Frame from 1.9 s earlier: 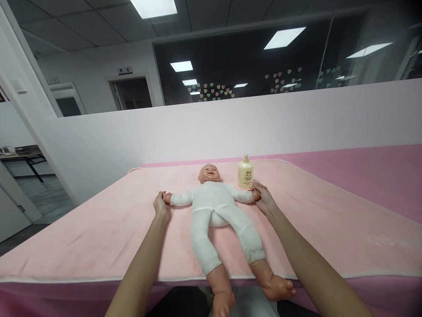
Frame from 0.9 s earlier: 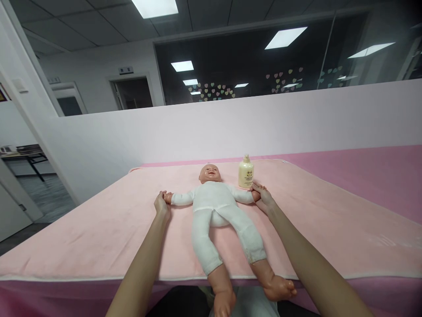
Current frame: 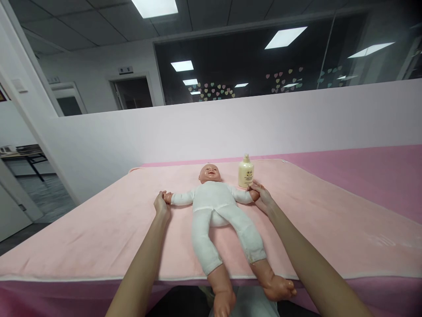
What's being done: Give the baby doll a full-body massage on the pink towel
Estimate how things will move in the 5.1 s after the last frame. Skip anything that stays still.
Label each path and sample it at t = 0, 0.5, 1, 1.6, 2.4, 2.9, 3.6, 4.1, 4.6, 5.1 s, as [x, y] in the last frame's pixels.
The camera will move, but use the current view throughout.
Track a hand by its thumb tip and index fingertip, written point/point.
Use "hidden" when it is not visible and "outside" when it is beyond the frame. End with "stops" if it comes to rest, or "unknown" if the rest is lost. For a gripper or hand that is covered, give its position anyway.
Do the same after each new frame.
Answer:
right hand: [250, 186]/[253, 182] [250, 186]/[253, 182] [249, 186]/[252, 182] [250, 186]/[252, 184] [258, 187]/[258, 183] [253, 185]/[253, 181] [257, 188]/[252, 182] [254, 187]/[252, 183] [258, 187]/[255, 181] [259, 186]/[255, 181]

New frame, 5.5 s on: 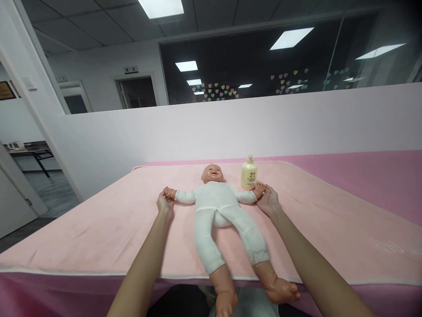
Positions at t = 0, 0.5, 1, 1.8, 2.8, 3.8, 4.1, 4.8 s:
right hand: [263, 185]/[260, 183] [265, 186]/[259, 183] [263, 185]/[260, 185] [255, 189]/[257, 186] [257, 183]/[258, 186] [255, 186]/[254, 186] [255, 185]/[253, 186] [250, 186]/[252, 189]

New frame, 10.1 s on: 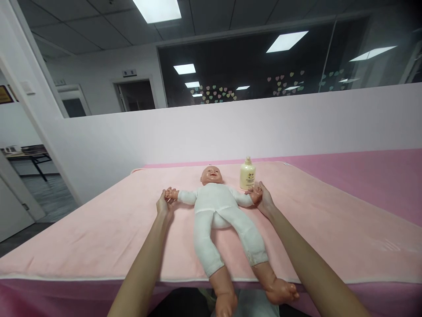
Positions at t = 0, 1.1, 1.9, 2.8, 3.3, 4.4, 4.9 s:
right hand: [258, 182]/[251, 188] [255, 183]/[250, 189] [252, 186]/[252, 190] stops

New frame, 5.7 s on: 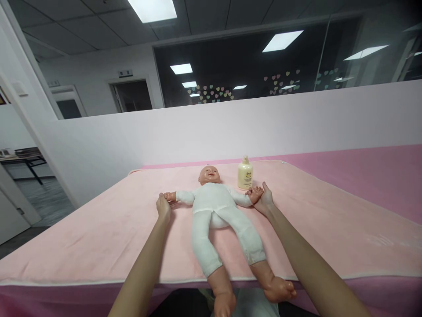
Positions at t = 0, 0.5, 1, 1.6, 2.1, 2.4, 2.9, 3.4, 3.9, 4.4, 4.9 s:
right hand: [263, 179]/[256, 190] [253, 182]/[254, 188] [250, 184]/[253, 188] [250, 184]/[253, 191] [249, 185]/[255, 191] [248, 187]/[254, 191] [256, 184]/[257, 189] [254, 182]/[254, 188] [254, 180]/[253, 188] [251, 185]/[254, 189] [251, 184]/[255, 190]

